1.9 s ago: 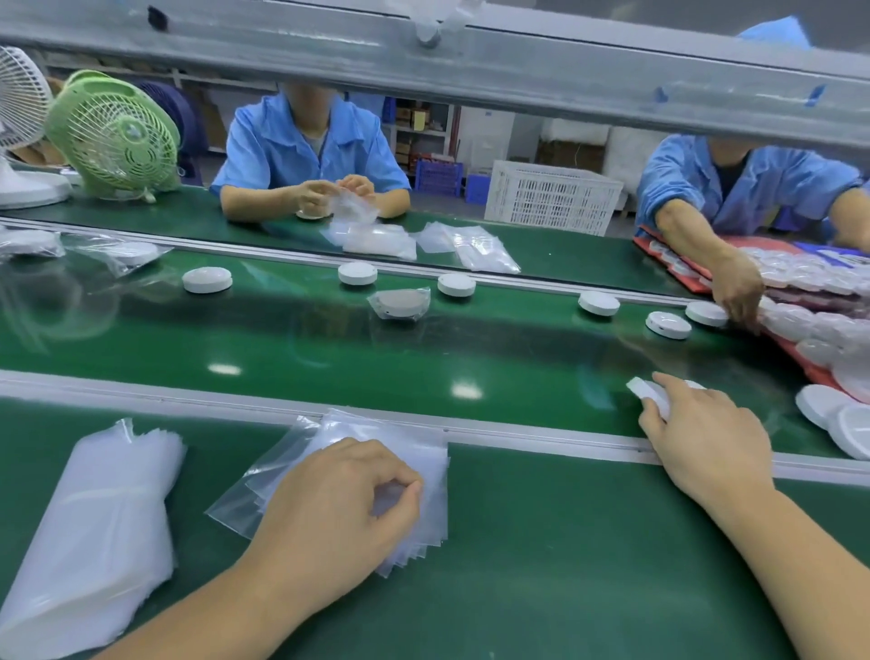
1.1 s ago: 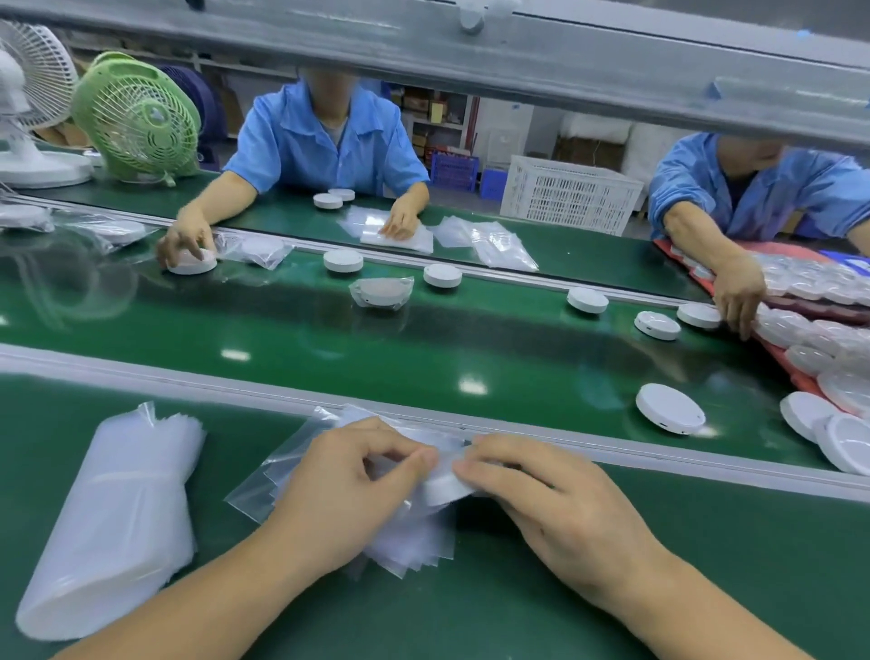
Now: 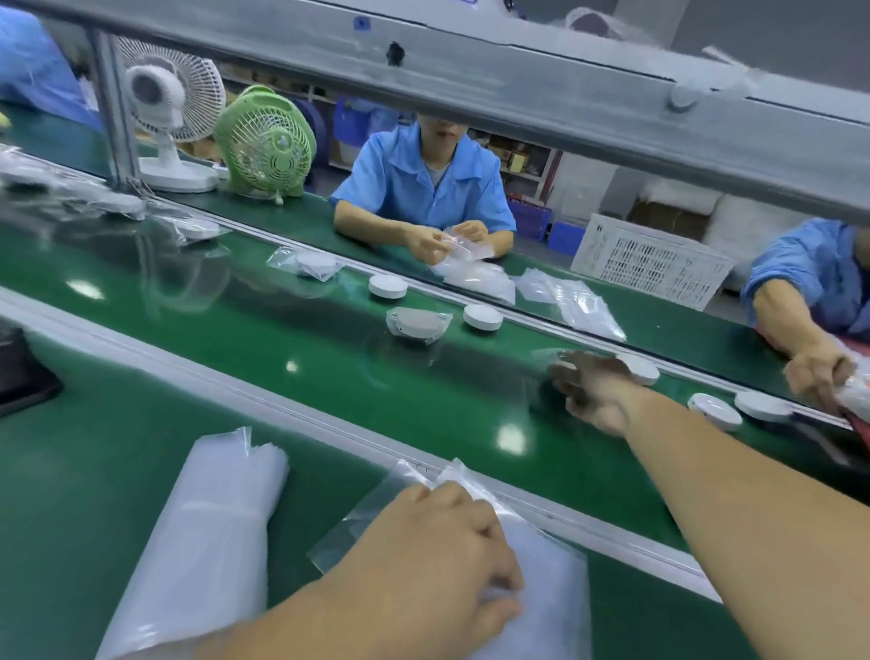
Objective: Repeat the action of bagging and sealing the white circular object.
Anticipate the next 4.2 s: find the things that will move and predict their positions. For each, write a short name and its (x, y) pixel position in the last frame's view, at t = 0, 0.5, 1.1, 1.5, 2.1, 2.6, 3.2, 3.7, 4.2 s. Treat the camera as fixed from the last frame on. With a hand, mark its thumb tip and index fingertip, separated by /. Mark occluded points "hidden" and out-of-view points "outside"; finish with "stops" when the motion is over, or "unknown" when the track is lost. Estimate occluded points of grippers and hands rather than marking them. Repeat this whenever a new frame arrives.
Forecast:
white round disc: (564, 365) (592, 393) stops
white round disc: hidden (667, 492) (708, 621) (718, 642) (781, 648) (609, 353) (525, 365) stops
white round disc: outside outside outside outside outside (758, 496) (690, 466) (641, 607) outside
clear plastic bag: (557, 362) (602, 395) stops
clear plastic bag: hidden hidden hidden (584, 626) (670, 605) (631, 351) (520, 371) stops
clear plastic bag: hidden hidden hidden hidden hidden hidden hidden (535, 595) outside
left hand: (529, 596)/(531, 560) (524, 595)/(496, 597) (542, 611)/(513, 590) (513, 587)/(506, 589) (635, 630)/(616, 514) (550, 608)/(563, 599) (563, 606)/(550, 604) (536, 564)/(540, 579) outside/(660, 610)
right hand: (566, 357)/(556, 358) (622, 482)/(638, 448) (662, 602)/(625, 551) (655, 602)/(619, 569) (642, 643)/(639, 537) (580, 356)/(564, 349) (686, 470)/(685, 480) (678, 638)/(642, 574) (659, 652)/(657, 631)

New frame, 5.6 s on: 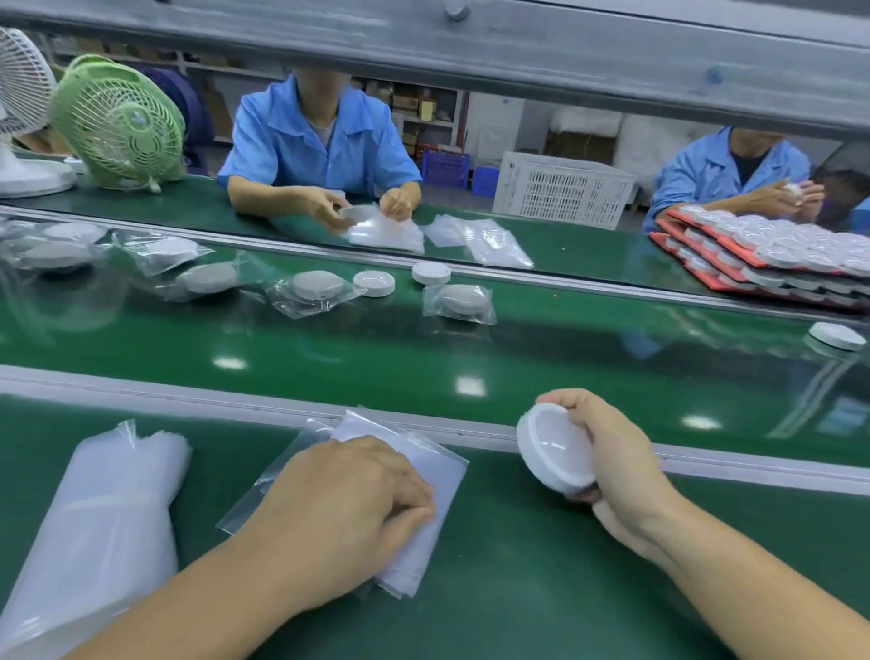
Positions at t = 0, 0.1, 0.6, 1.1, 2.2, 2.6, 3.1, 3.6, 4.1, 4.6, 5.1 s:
white round disc: (555, 446) (534, 465) (455, 486) (427, 388) (474, 262) stops
white round disc: hidden hidden hidden hidden (795, 387) (795, 387) (795, 387) (732, 385) (472, 453) (472, 456) (470, 333)
clear plastic bag: hidden (419, 488) (441, 496) (423, 399) (479, 262) stops
clear plastic bag: hidden hidden hidden hidden hidden hidden hidden hidden (411, 478) (456, 484) (468, 332)
left hand: (441, 504)/(447, 497) (432, 489)/(434, 489) (479, 505)/(481, 468) (421, 412)/(408, 364) (454, 521)/(453, 505) (452, 519)/(442, 523) (451, 521)/(443, 519) (453, 519)/(469, 502) (422, 456)/(438, 453) (508, 566)/(491, 450) (433, 466)/(437, 439)
right hand: (569, 413)/(536, 404) (541, 441)/(518, 415) (468, 505)/(480, 475) (424, 360)/(429, 356) (729, 416)/(736, 408) (628, 415)/(635, 390) (607, 436)/(608, 450) (722, 400)/(738, 385) (503, 463)/(472, 453) (491, 480)/(506, 461) (487, 312)/(482, 308)

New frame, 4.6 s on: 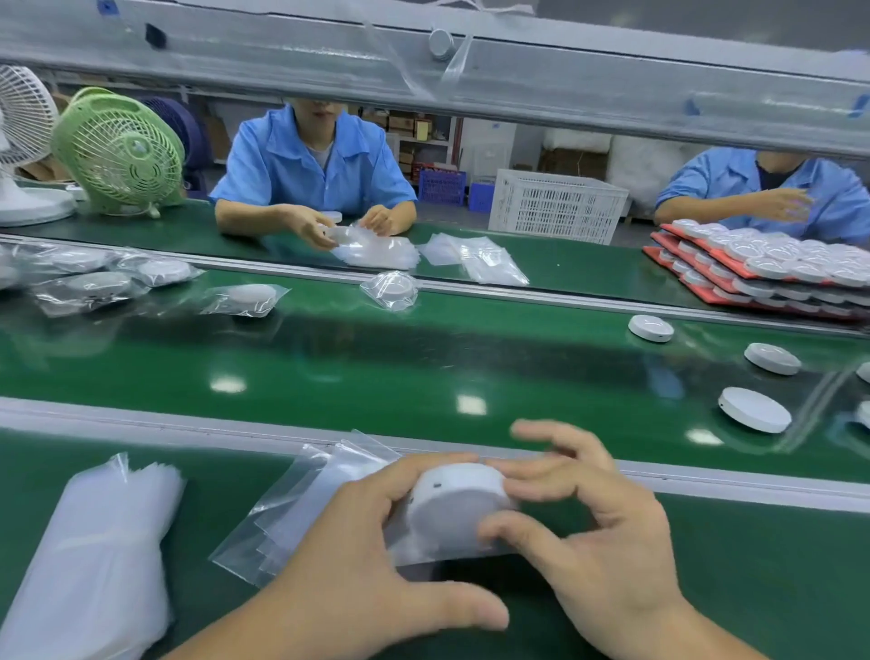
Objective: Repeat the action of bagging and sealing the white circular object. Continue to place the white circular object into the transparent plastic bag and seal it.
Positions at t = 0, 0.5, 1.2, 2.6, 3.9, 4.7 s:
white round disc: (459, 504) (459, 352) (238, 303) stops
white round disc: (754, 410) (754, 410) (697, 398) (490, 518) (572, 580) (587, 576)
clear plastic bag: (449, 524) (457, 350) (235, 307) stops
clear plastic bag: hidden hidden hidden (496, 544) (465, 520) (466, 531)
left hand: (505, 604)/(487, 480) (429, 495)/(434, 467) (427, 572)/(420, 582) (488, 566)/(482, 443) (473, 553)/(471, 494) (472, 559)/(467, 527)
right hand: (486, 513)/(502, 491) (482, 334)/(477, 330) (681, 402)/(701, 390) (514, 499)/(496, 476) (522, 524)/(495, 502) (556, 524)/(498, 504)

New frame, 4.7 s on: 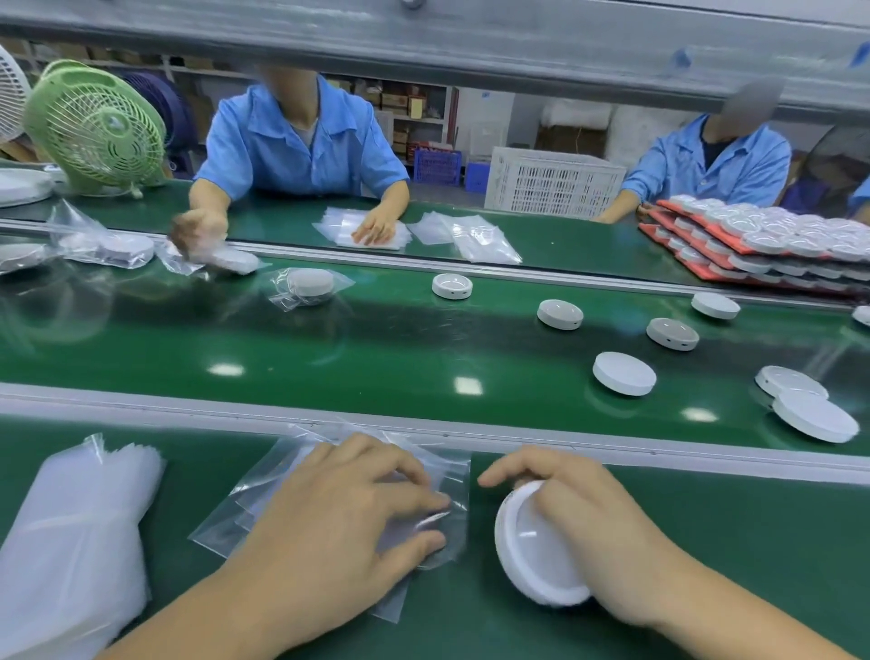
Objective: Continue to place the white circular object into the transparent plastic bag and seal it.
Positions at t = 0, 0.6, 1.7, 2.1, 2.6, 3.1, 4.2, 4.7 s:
white round disc: (540, 544) (458, 489) (435, 274) (416, 271) stops
white round disc: (624, 373) (624, 373) (624, 373) (550, 392) (534, 498) (431, 494) (414, 282) (414, 282)
white round disc: (816, 416) (816, 416) (816, 416) (816, 416) (816, 416) (816, 416) (533, 386) (491, 460)
clear plastic bag: (435, 504) (434, 494) (433, 275) (416, 267) stops
clear plastic bag: hidden hidden hidden hidden (402, 488) (452, 518) (414, 286) (414, 286)
left hand: (452, 534)/(450, 503) (476, 574)/(468, 477) (432, 539)/(434, 525) (425, 519)/(430, 519) (422, 504)/(431, 507) (480, 538)/(476, 441) (419, 544)/(413, 558) (418, 471)/(434, 469)
right hand: (538, 497)/(480, 479) (484, 516)/(492, 484) (468, 314)/(449, 306) (560, 346)/(530, 369) (531, 467)/(485, 444) (469, 491)/(475, 466) (491, 375)/(502, 363) (494, 458)/(486, 434)

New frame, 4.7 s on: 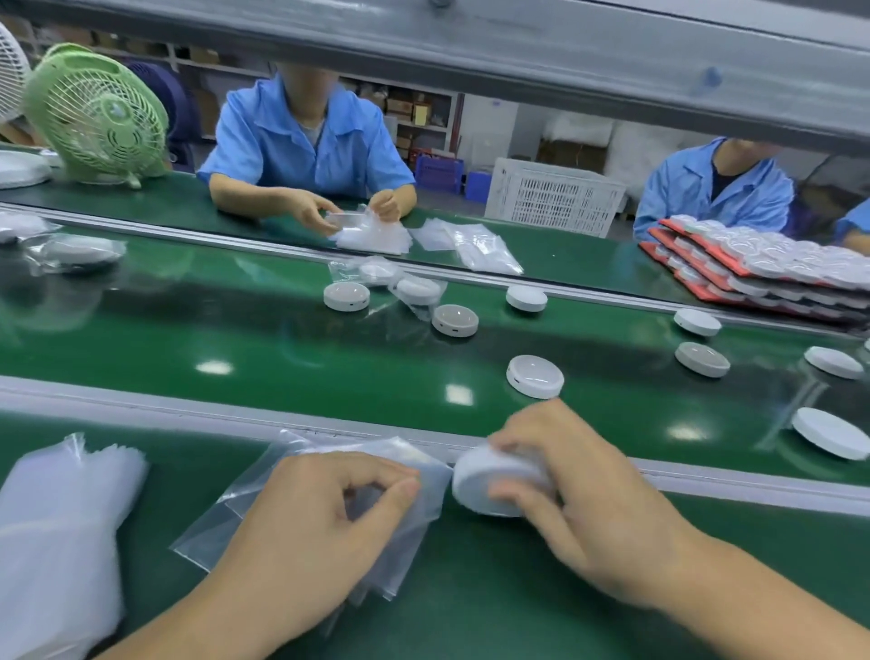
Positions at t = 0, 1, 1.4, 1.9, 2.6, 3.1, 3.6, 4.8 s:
white round disc: (500, 480) (451, 376) (499, 309) (270, 290) stops
white round disc: (534, 376) (534, 376) (534, 376) (475, 419) (433, 470) (475, 296) (329, 288) (329, 288)
white round disc: (701, 359) (701, 359) (701, 359) (701, 359) (701, 359) (597, 355) (512, 352) (434, 446)
clear plastic bag: (401, 497) (451, 375) (498, 309) (258, 294) stops
clear plastic bag: hidden hidden hidden (380, 489) (435, 477) (472, 296) (329, 294) (329, 294)
left hand: (418, 486)/(435, 486) (404, 480)/(404, 444) (425, 562)/(430, 550) (393, 492)/(404, 500) (403, 445)/(388, 390) (435, 557)/(438, 568) (441, 582)/(436, 580) (407, 429)/(420, 376)
right hand: (498, 476)/(490, 450) (500, 306)/(491, 348) (463, 315)/(466, 327) (489, 394)/(477, 386) (443, 439)/(448, 423) (491, 316)/(489, 319) (520, 347)/(510, 333) (443, 363)/(470, 417)

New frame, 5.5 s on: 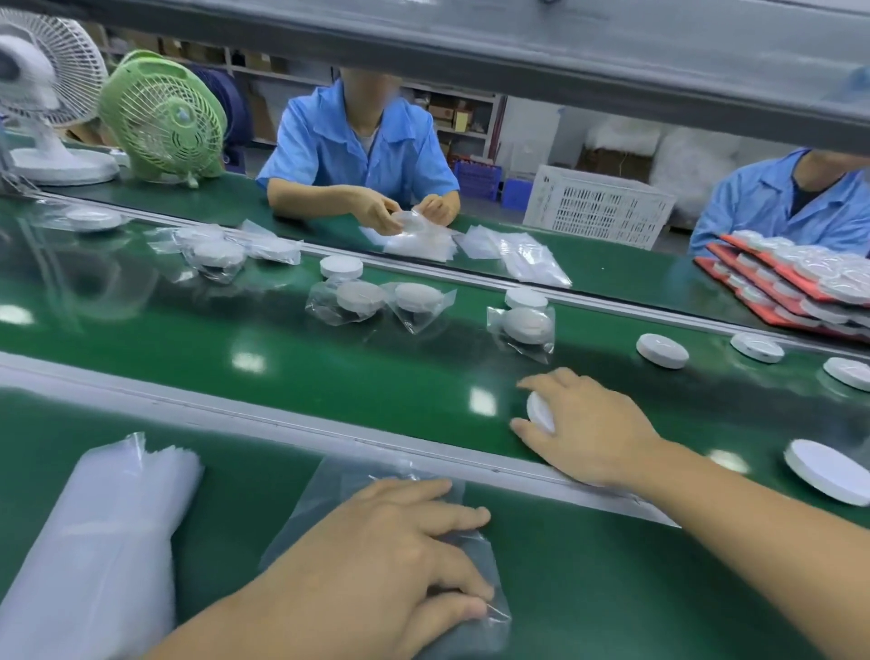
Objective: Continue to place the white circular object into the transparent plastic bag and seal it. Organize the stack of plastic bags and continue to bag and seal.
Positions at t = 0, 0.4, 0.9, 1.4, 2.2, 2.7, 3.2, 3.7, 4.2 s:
white round disc: (542, 411) (612, 603) (564, 621) (590, 624) (685, 596) outside (540, 313) (543, 323) (543, 323)
white round disc: (828, 471) (828, 471) (828, 471) (828, 471) (828, 471) (828, 471) (828, 471) (618, 432) (627, 594)
clear plastic bag: hidden (481, 593) (503, 584) hidden outside (585, 635) (534, 313) (538, 322) (538, 322)
clear plastic bag: hidden hidden hidden (356, 535) (356, 535) (356, 535) (356, 535) (465, 539) (474, 550)
left hand: (499, 618)/(502, 619) (490, 551)/(497, 517) (482, 532)/(485, 543) (574, 612)/(581, 485) (570, 638)/(557, 454) (524, 504)/(507, 493) (456, 558)/(466, 542) (469, 525)/(467, 521) (476, 553)/(475, 546)
right hand: (514, 408)/(522, 385) (590, 555)/(556, 517) (564, 585)/(544, 579) (600, 603)/(585, 539) (629, 501)/(634, 468) (512, 537)/(516, 525) (536, 324)/(544, 346) (574, 414)/(590, 425) (573, 529)/(555, 508)

